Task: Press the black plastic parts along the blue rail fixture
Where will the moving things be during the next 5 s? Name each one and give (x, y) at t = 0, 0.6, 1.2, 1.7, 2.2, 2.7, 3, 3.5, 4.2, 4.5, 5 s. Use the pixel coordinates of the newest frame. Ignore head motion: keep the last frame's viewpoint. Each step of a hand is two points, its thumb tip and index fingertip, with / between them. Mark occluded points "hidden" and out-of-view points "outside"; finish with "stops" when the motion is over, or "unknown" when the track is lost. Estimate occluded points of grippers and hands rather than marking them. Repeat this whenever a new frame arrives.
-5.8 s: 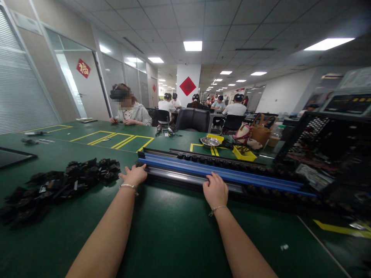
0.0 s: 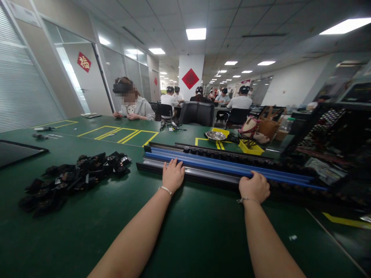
small black plastic part: hidden (243, 175) (240, 176) (237, 175) (235, 174) (232, 175) (231, 175) (228, 175) (226, 175) stops
left hand: (184, 168)/(182, 162) (183, 169)/(183, 164) (183, 169)/(182, 164) (184, 169)/(183, 164) (184, 169)/(183, 164) (184, 169)/(183, 164) (183, 169)/(183, 164) (183, 168)/(183, 164) (183, 169)/(183, 164) (185, 170)/(186, 165) (188, 172)/(190, 167)
right hand: (248, 178)/(252, 171) (243, 177)/(243, 172) (240, 178)/(239, 173) (238, 177)/(236, 172) (235, 177)/(233, 172) (233, 176)/(231, 171) (232, 176)/(229, 171) (229, 175)/(227, 170) (227, 175)/(225, 169) (225, 175)/(223, 169) (224, 175)/(223, 167)

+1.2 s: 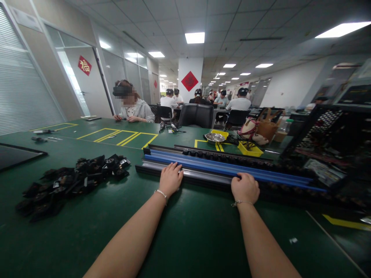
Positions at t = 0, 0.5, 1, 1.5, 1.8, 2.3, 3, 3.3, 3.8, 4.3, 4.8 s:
small black plastic part: (239, 178) (236, 177) (233, 176) (231, 177) (230, 177) (227, 177) (225, 177) (223, 177) (222, 177) (220, 177) (219, 176)
left hand: (182, 171)/(181, 166) (182, 171)/(182, 166) (182, 171)/(182, 166) (182, 171)/(182, 166) (182, 171)/(182, 166) (182, 171)/(182, 166) (182, 171)/(182, 166) (184, 172)/(184, 167) (187, 175)/(189, 169) stops
right hand: (239, 180)/(237, 175) (237, 179)/(235, 174) (234, 179)/(232, 174) (232, 178)/(230, 173) (231, 178)/(228, 173) (228, 177)/(226, 172) (226, 177)/(224, 171) (224, 177)/(222, 171) (223, 177)/(222, 169) (220, 177)/(219, 168) (221, 176)/(219, 168)

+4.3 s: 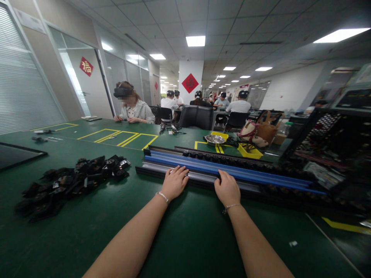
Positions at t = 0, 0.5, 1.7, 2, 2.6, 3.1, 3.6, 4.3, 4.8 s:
small black plastic part: (220, 179) (219, 178) (216, 178) (215, 178) (213, 178) (212, 178) (212, 178) (213, 178) (209, 177)
right hand: (219, 179)/(218, 170) (221, 178)/(218, 170) (217, 178)/(216, 170) (216, 178)/(215, 171) (214, 178)/(212, 171) (214, 178)/(211, 171) (213, 178)/(210, 171) (210, 177)/(215, 175) (210, 178)/(210, 177)

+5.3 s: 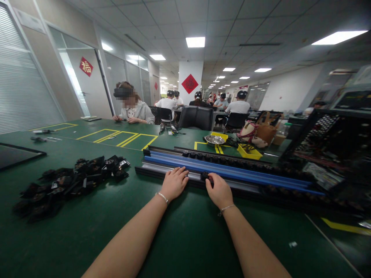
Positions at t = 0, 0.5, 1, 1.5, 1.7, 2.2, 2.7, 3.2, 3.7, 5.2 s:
small black plastic part: (206, 177) (204, 177) (203, 176) (201, 175) (200, 175) (198, 175) (195, 175) (194, 174) (192, 175) (186, 172)
left hand: (188, 178)/(189, 172) (188, 178)/(189, 171) (193, 188)/(197, 171) (195, 193)/(203, 178) (196, 194)/(203, 178) (196, 193)/(202, 177) (195, 191)/(200, 175) (195, 189)/(199, 176) (195, 191)/(200, 176) (193, 180)/(192, 174)
right hand: (209, 179)/(207, 176) (208, 180)/(206, 175) (207, 180)/(205, 175) (207, 179)/(205, 172) (206, 179)/(204, 172) (205, 180)/(201, 173) (204, 181)/(199, 174) (205, 182)/(203, 176) (203, 184)/(202, 181) (203, 184)/(204, 184)

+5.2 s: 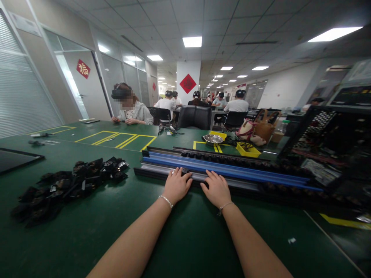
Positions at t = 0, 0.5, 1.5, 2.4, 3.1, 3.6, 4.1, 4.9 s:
small black plastic part: (185, 171) (182, 170) (179, 170) (176, 169) (175, 169) (173, 169) (172, 169) hidden
left hand: (192, 180)/(191, 173) (188, 177)/(188, 172) (185, 175)/(185, 172) (182, 174)/(182, 172) (180, 173)/(181, 172) (178, 173)/(179, 171) (177, 173)/(178, 171) unknown

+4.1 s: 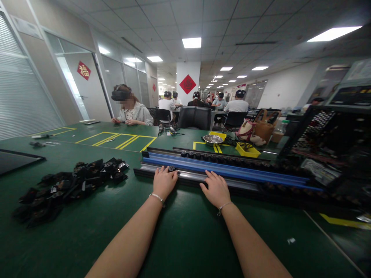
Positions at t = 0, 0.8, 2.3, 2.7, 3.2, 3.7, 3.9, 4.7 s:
small black plastic part: (172, 169) hidden (165, 168) (163, 167) (161, 167) (160, 167) (158, 167) (154, 166)

